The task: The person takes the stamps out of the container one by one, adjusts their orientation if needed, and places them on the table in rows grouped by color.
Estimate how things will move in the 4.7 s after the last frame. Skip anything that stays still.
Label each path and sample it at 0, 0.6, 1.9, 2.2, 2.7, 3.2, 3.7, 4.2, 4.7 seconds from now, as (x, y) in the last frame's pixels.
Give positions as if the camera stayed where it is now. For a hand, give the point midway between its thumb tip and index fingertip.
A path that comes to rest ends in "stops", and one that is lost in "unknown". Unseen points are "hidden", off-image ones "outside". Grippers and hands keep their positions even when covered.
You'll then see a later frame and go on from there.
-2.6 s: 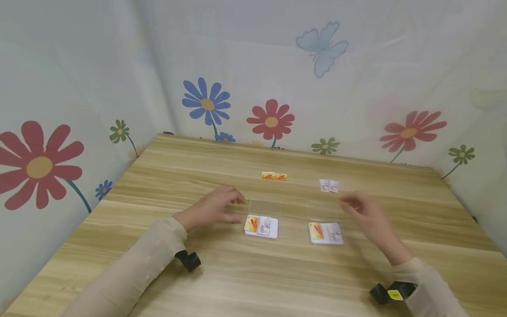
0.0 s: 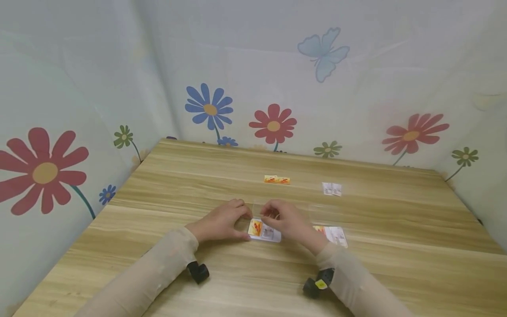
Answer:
yellow and red stamp: (256, 228) (256, 228) (256, 229) (256, 228) (256, 226) (257, 224) (263, 224) (269, 218) (276, 206)
right hand: (256, 216) (254, 218) (252, 221) (252, 220) (252, 216) (256, 216) (262, 214) (269, 208) (278, 198)

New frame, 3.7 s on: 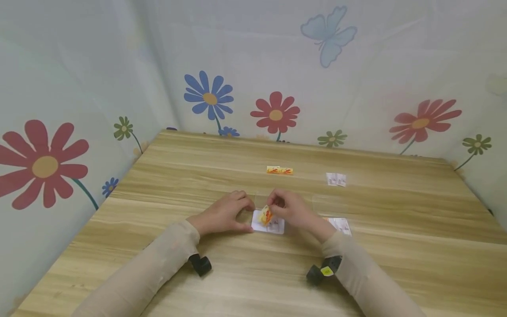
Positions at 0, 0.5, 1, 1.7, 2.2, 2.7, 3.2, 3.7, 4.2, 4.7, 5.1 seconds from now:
yellow and red stamp: (266, 216) (271, 210) (279, 197) (286, 176) (289, 167) (295, 165) (299, 165) (301, 168) (299, 171) stops
right hand: (264, 206) (271, 200) (281, 190) (288, 173) (291, 165) (297, 162) (301, 163) (302, 167) (300, 170) stops

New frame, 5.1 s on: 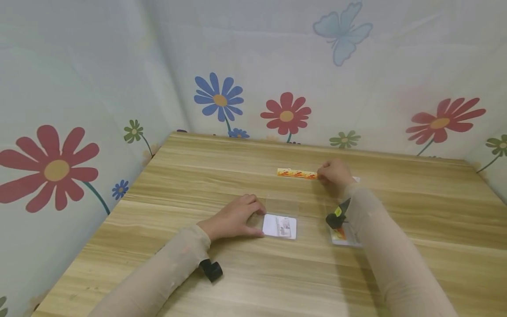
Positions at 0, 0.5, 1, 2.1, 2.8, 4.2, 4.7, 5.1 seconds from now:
right hand: (314, 175) (316, 171) (320, 166) (310, 170) (303, 187) (282, 215) stops

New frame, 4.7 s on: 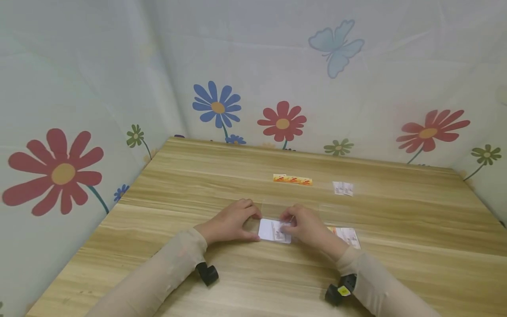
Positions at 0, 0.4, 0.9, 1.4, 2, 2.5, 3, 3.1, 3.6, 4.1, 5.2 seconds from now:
white and pale purple stamp: (279, 232) (279, 232) (279, 233) (279, 233) (281, 230) (286, 219) (299, 206) (303, 203) (313, 191) (326, 187) (347, 180)
right hand: (275, 224) (276, 224) (276, 224) (277, 223) (277, 220) (283, 207) (296, 195) (300, 192) (310, 181) (322, 177) (341, 172)

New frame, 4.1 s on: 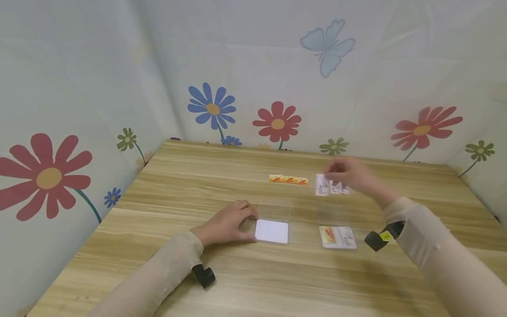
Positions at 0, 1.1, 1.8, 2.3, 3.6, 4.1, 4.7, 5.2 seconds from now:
white and pale purple stamp: (322, 185) (343, 179) (355, 181) (358, 185) (356, 190) stops
right hand: (318, 176) (337, 170) (347, 173) (352, 177) (348, 183) stops

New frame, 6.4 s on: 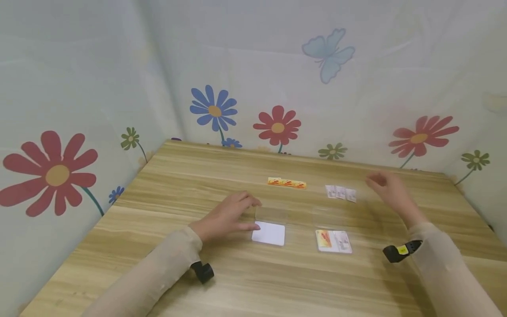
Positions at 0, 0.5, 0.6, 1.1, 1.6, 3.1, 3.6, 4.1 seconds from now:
left hand: (256, 215) (266, 209) (268, 208) (279, 211) (292, 220) (311, 234) stops
right hand: (358, 177) (357, 185) (357, 187) (351, 196) (344, 205) (321, 226) (318, 229) (316, 232)

